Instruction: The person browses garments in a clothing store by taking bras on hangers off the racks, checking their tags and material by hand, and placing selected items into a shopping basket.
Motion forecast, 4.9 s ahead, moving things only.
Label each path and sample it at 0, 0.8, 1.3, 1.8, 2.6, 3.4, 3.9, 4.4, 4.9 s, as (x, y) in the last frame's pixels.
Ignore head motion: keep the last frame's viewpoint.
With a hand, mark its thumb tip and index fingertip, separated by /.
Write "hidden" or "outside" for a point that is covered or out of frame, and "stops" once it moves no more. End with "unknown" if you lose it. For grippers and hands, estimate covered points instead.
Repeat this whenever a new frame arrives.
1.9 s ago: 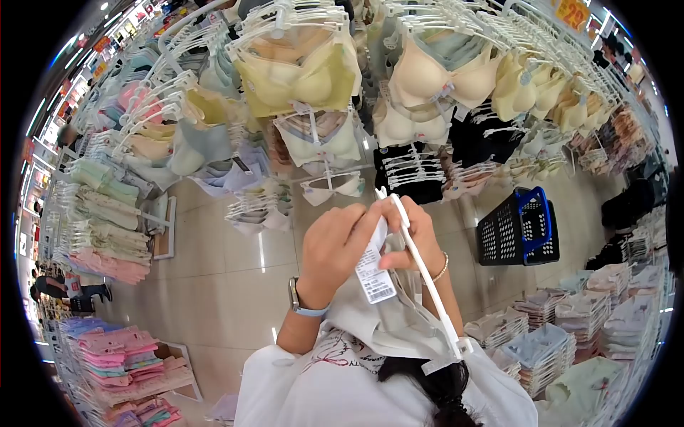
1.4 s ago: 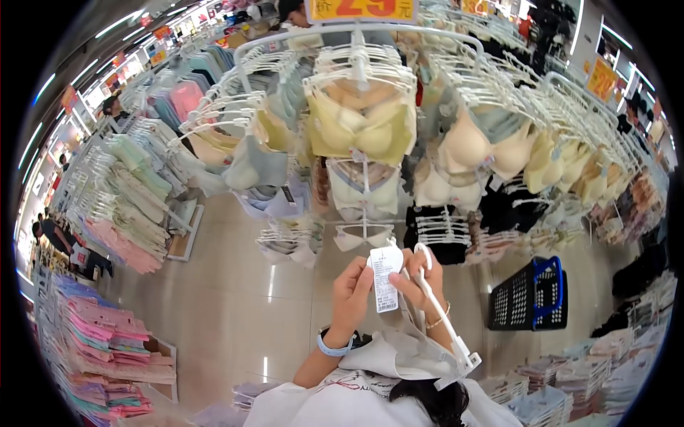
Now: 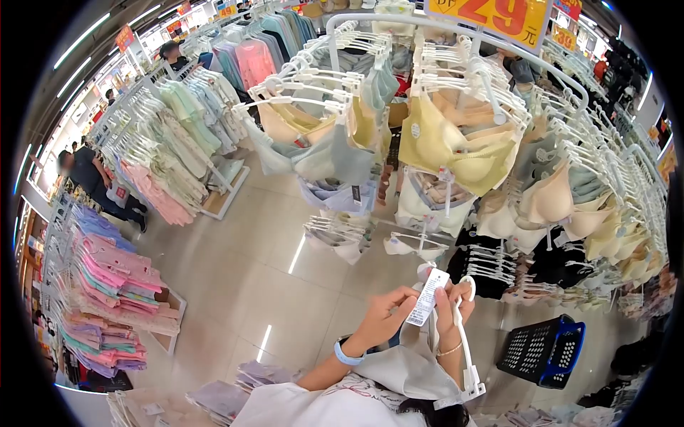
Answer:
pale grey-white bra on a hanger: (406, 368) (512, 293) (509, 286) (503, 275) (486, 270) (484, 276) (474, 252) (482, 254) (463, 263)
left hand: (412, 299)/(416, 299) (501, 236)/(502, 220) (496, 227)/(498, 213) (491, 213)/(494, 203) (473, 205)/(479, 201) (453, 243)/(456, 243) (447, 216)/(451, 216) (462, 216)/(464, 212) (451, 211)/(454, 210)
right hand: (438, 291)/(451, 298) (517, 225)/(523, 226) (510, 217)/(520, 223) (507, 208)/(515, 217) (494, 199)/(503, 206) (533, 194)/(535, 199) (542, 201)/(541, 198) (533, 194)/(532, 197) (517, 186)/(519, 183)

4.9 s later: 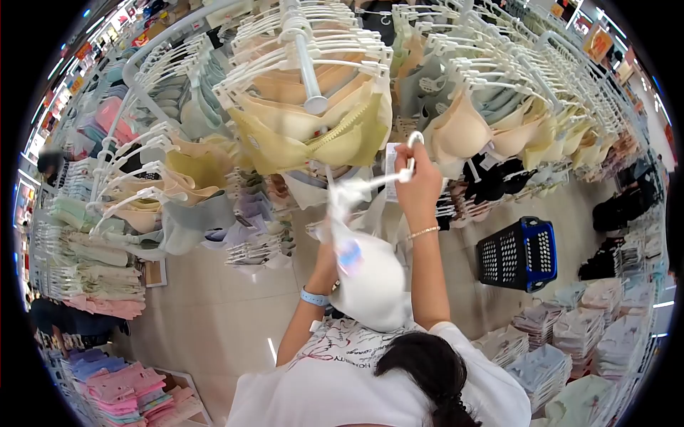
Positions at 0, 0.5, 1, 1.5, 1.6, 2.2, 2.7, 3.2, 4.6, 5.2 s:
pale grey-white bra on a hanger: (369, 275) (365, 220) (354, 235) (349, 244) (356, 248) (361, 258) (356, 255) (364, 269) (329, 230) (329, 230)
left hand: (331, 218)/(340, 205) (316, 231)/(336, 221) (328, 226)/(347, 228) (345, 254)/(352, 256) (358, 260)/(362, 260) (365, 259)/(369, 256) (333, 272)/(336, 268) (349, 289)/(362, 285) (295, 380)/(296, 374) (296, 365)/(298, 359)
right hand: (400, 155)/(402, 149) (432, 170)/(435, 163) (389, 184)/(398, 173) (373, 242)/(377, 224) (365, 260)/(370, 241) (371, 265)/(374, 252) (395, 244)/(397, 232) (365, 302)/(362, 300) (278, 257)/(282, 256) (276, 255)/(278, 255)

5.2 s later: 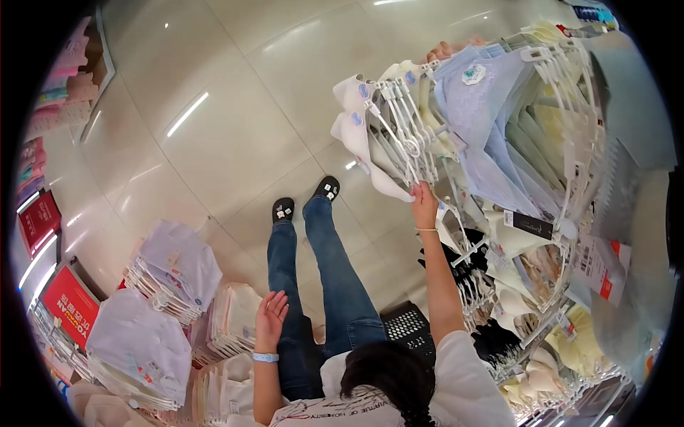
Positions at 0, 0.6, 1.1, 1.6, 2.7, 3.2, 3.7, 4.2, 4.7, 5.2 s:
cream bra on a hanger: hidden (411, 79) (411, 79) (430, 91) (424, 405) outside outside outside outside outside
left hand: (265, 299)/(274, 292) (276, 294)/(285, 288) (385, 238)/(390, 231) (468, 153)/(467, 143) (371, 415)/(386, 384) outside outside outside outside outside
right hand: (416, 187)/(415, 187) (439, 159)/(441, 153) (445, 134)/(448, 131) (449, 178)/(452, 170) outside outside outside outside outside outside

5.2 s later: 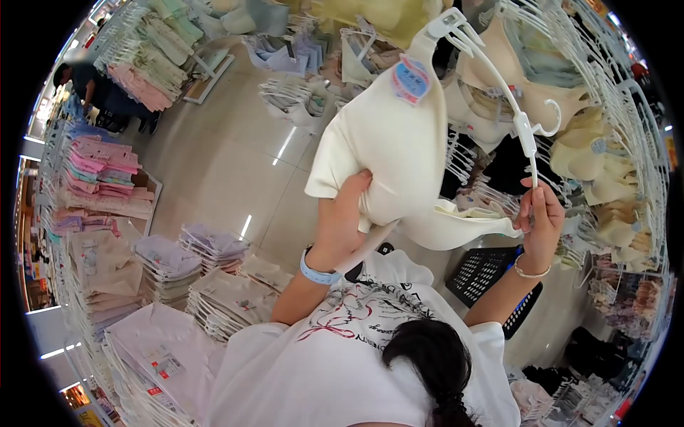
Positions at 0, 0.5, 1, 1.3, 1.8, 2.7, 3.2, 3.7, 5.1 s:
cream bra on a hanger: (401, 171) (465, 200) (494, 240) (510, 230) (551, 224) (578, 252) (579, 293) (568, 321) (537, 341)
left hand: (371, 171)/(368, 146) (393, 198)/(429, 183) (431, 236)/(473, 222) (494, 265)/(488, 239) (537, 211)/(538, 211) (570, 237)/(567, 248) (569, 301)/(570, 276) (552, 323)/(560, 299) (527, 362)/(538, 335)
right hand: (539, 187)/(524, 180) (551, 205)/(539, 196) (555, 243)/(546, 235) (557, 257)/(551, 247) (574, 268)/(573, 256) (598, 257)/(604, 249) (607, 298)/(608, 286) (596, 332)/(593, 333) (582, 324)/(583, 323)

